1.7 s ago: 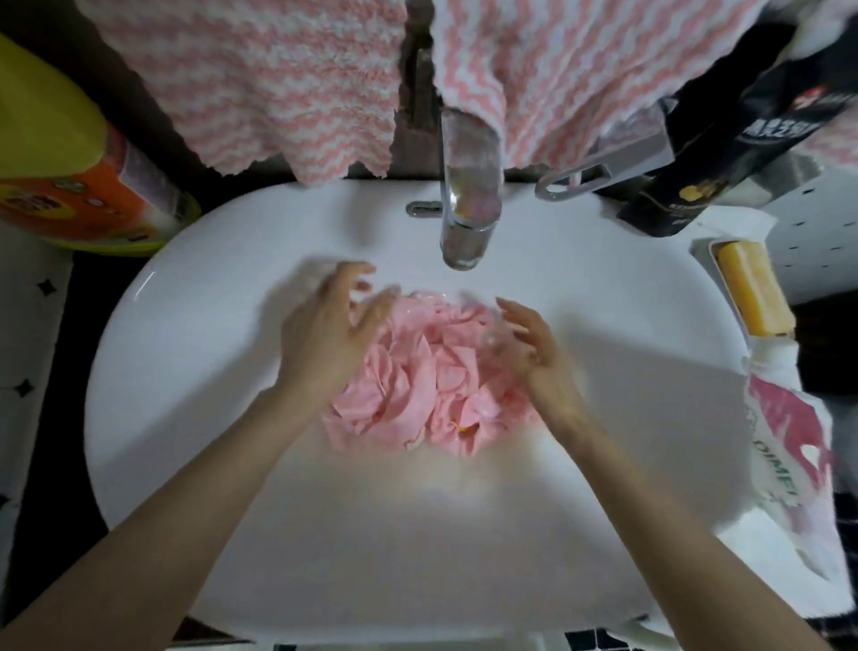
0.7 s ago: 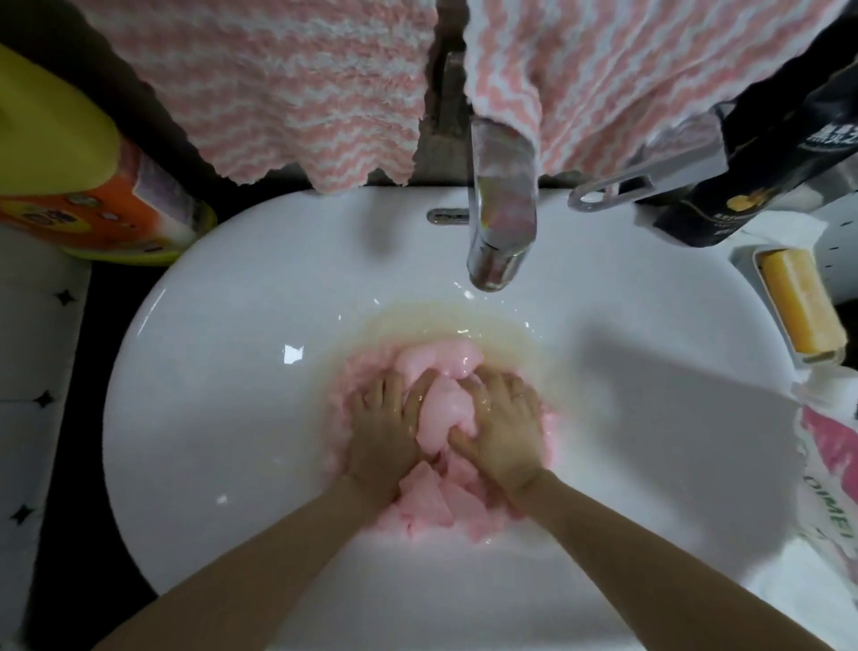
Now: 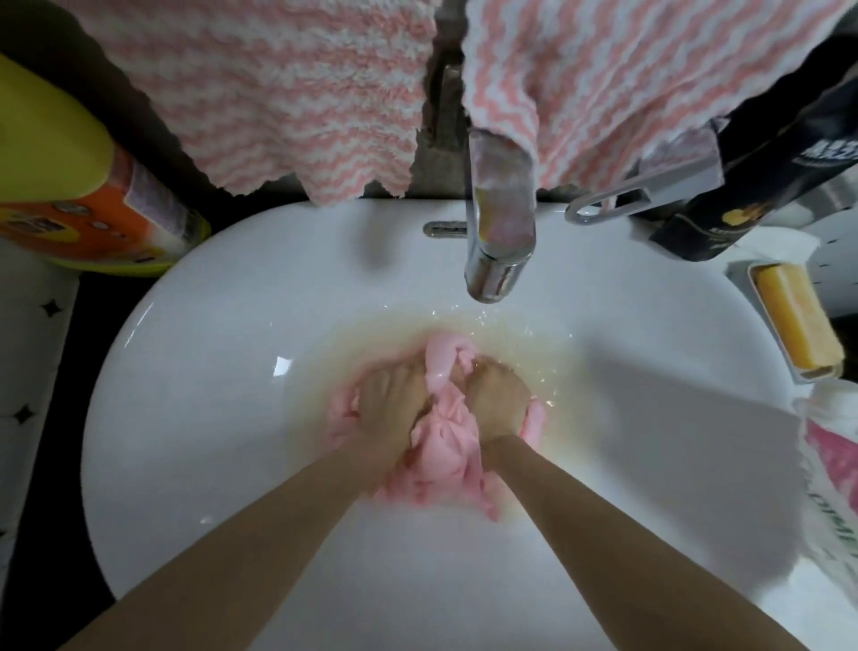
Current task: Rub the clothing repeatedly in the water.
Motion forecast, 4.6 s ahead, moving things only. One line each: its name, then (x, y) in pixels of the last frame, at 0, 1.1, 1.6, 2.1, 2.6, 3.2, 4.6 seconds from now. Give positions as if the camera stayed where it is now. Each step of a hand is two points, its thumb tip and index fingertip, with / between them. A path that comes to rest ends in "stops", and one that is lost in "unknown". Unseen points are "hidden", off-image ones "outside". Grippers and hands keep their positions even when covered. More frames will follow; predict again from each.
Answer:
pink garment: (440, 427) (448, 446) (447, 448) (457, 450) (466, 415) (465, 432) (452, 427)
left hand: (428, 402)/(425, 397) (426, 396)/(425, 379) (427, 378)/(412, 356) (438, 407)/(433, 404) (483, 431)/(445, 357) (457, 412)/(433, 400) (416, 408)/(398, 383)
right hand: (469, 350)/(467, 373) (450, 388)/(459, 374) (475, 398)/(488, 424) (457, 408)/(464, 401) (490, 366)/(484, 347) (461, 390)/(465, 395) (496, 360)/(514, 372)

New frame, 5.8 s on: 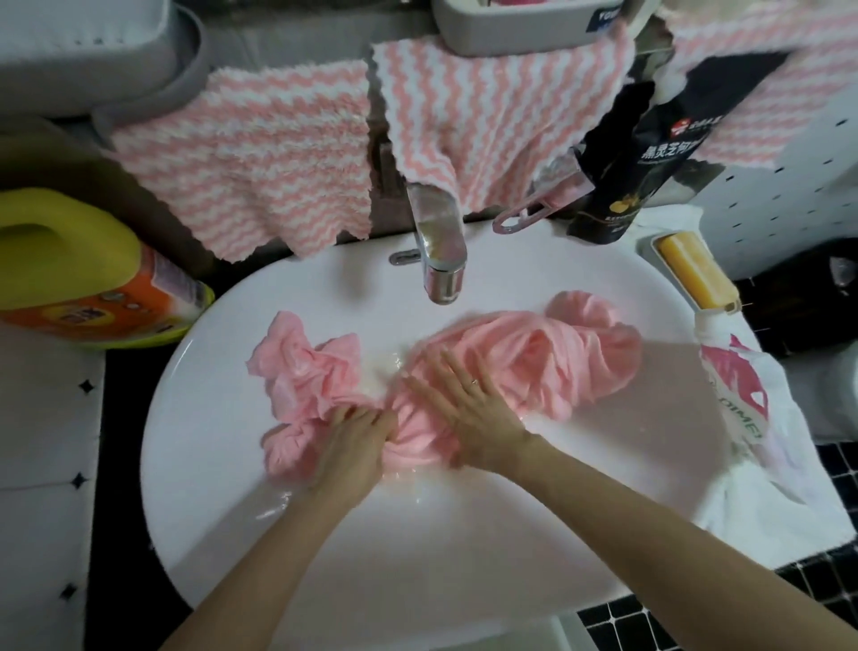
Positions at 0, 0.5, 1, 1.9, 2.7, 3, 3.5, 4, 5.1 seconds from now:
pink garment: (445, 387) (430, 391) (430, 383) (421, 422) (403, 430) (400, 431) (407, 434) stops
left hand: (361, 470)/(388, 448) (408, 493)/(352, 382) (404, 408)/(386, 386) (396, 413)/(394, 377) (423, 470)/(405, 418) (419, 462)/(398, 419) (412, 460)/(400, 425) (412, 442)/(393, 409) (407, 436)/(385, 410)
right hand: (460, 475)/(422, 373) (449, 408)/(436, 378) (493, 349)/(467, 306) (484, 407)/(462, 385) (435, 407)/(434, 393) (409, 395)/(421, 399) (389, 428)/(395, 412) (397, 394)/(400, 396) (388, 421)/(383, 400)

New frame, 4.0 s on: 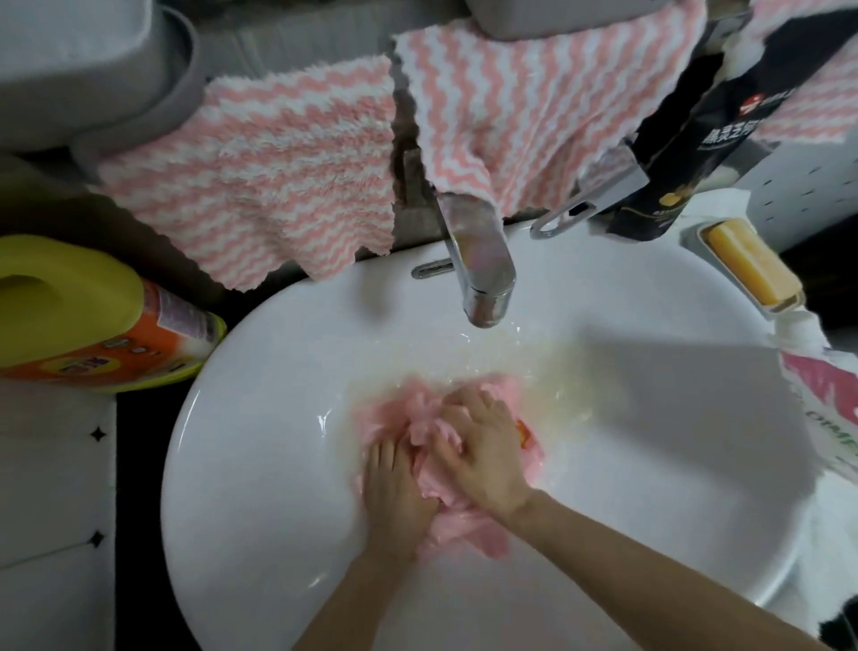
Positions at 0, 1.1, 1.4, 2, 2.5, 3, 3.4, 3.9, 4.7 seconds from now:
pink garment: (445, 463) (445, 455) (452, 458) (453, 455) (455, 450) (456, 449) (442, 434) (462, 434) (464, 452)
left hand: (449, 470)/(424, 433) (441, 462)/(416, 435) (446, 456)/(407, 427) (447, 462)/(413, 437) (443, 453)/(411, 443) (450, 464)/(409, 440) (445, 423)/(383, 434) (492, 398)/(417, 339) (476, 512)/(426, 437)
right hand: (431, 422)/(434, 422) (423, 451)/(415, 427) (423, 360)/(433, 389) (447, 347)/(451, 383) (434, 345)/(443, 376) (413, 373)/(429, 384) (488, 410)/(500, 392) (520, 419)/(515, 426) (496, 419)/(485, 359)

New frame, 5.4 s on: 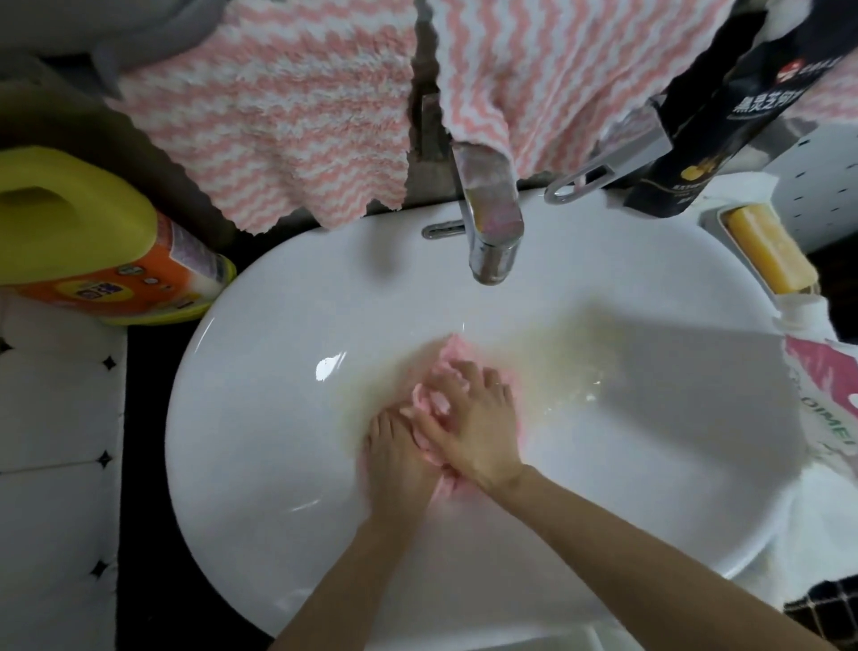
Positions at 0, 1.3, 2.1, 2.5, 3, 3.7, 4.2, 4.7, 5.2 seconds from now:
pink garment: (442, 416) (443, 425) (451, 407) (455, 406) (459, 422) (448, 429) stops
left hand: (451, 456)/(418, 407) (464, 445)/(405, 420) (431, 434)/(408, 387) (384, 448)/(434, 416) (495, 478)/(424, 380) (450, 441)/(419, 430) (450, 442)/(409, 416) stops
right hand: (418, 404)/(430, 385) (413, 359)/(425, 380) (434, 315)/(448, 341) (508, 428)/(494, 397) (442, 350)/(481, 313) (438, 374)/(444, 367) (417, 384)/(432, 389) (417, 368)/(432, 374) (420, 366)/(438, 377)

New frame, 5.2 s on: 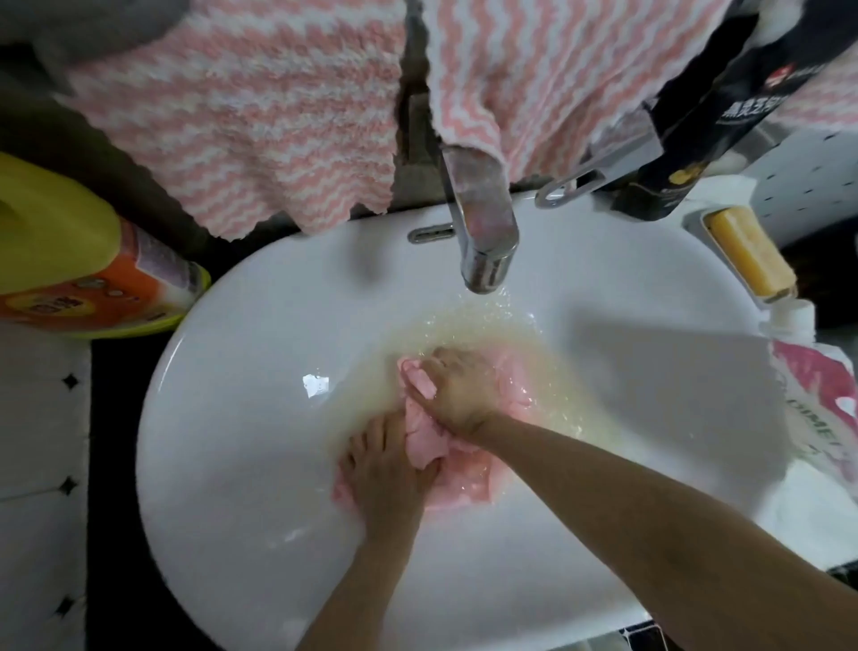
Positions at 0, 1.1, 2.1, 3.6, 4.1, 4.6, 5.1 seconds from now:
pink garment: (440, 436) (460, 421) (448, 424) (430, 434) (428, 436) (430, 432) (440, 421)
left hand: (442, 452)/(400, 422) (518, 500)/(469, 470) (474, 489)/(403, 393) (437, 446)/(420, 431) (433, 445)/(420, 423) (430, 433)/(422, 432) (428, 460)/(393, 434)
right hand: (408, 374)/(426, 384) (441, 378)/(448, 359) (499, 345)/(540, 331) (412, 426)/(427, 406) (415, 432)/(420, 403) (412, 426)/(413, 394) (428, 337)/(435, 339)

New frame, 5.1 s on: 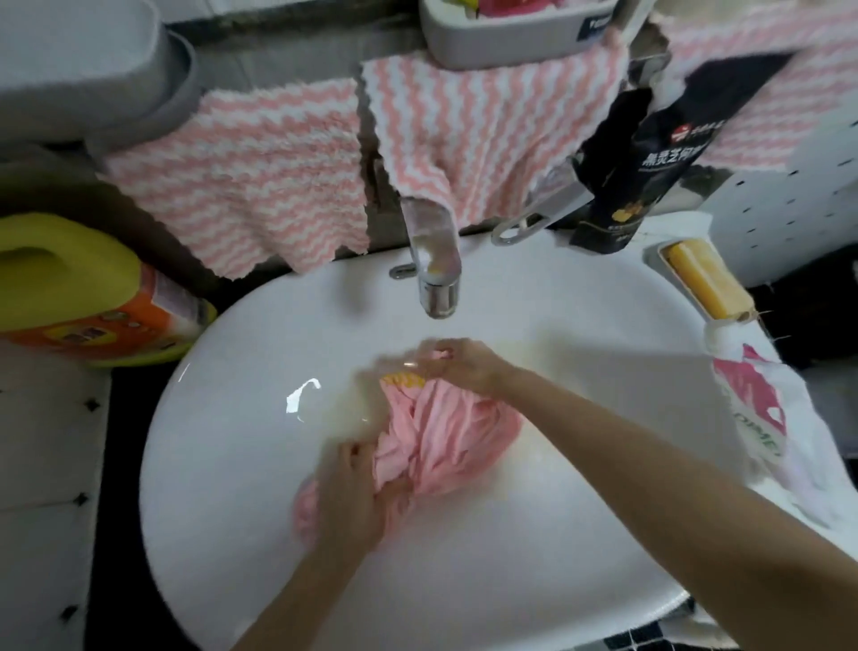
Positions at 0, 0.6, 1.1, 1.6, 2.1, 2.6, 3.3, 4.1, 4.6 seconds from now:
pink garment: (422, 443) (401, 426) (417, 422) (429, 423) (436, 425) (448, 425) (438, 426) (415, 454) (424, 442)
left hand: (409, 480)/(380, 456) (433, 451)/(384, 398) (345, 487)/(335, 444) (412, 479)/(392, 436) (386, 469)/(388, 446) (392, 458)/(365, 411) (437, 445)/(440, 403) (468, 410)/(460, 365) (348, 446)/(324, 456)
right hand: (410, 363)/(419, 365) (444, 436)/(429, 394) (561, 414)/(550, 340) (622, 394)/(619, 370) (514, 430)/(516, 376) (491, 403)/(485, 398) (540, 365)/(515, 350) (508, 426)/(506, 403) (583, 404)/(581, 400)

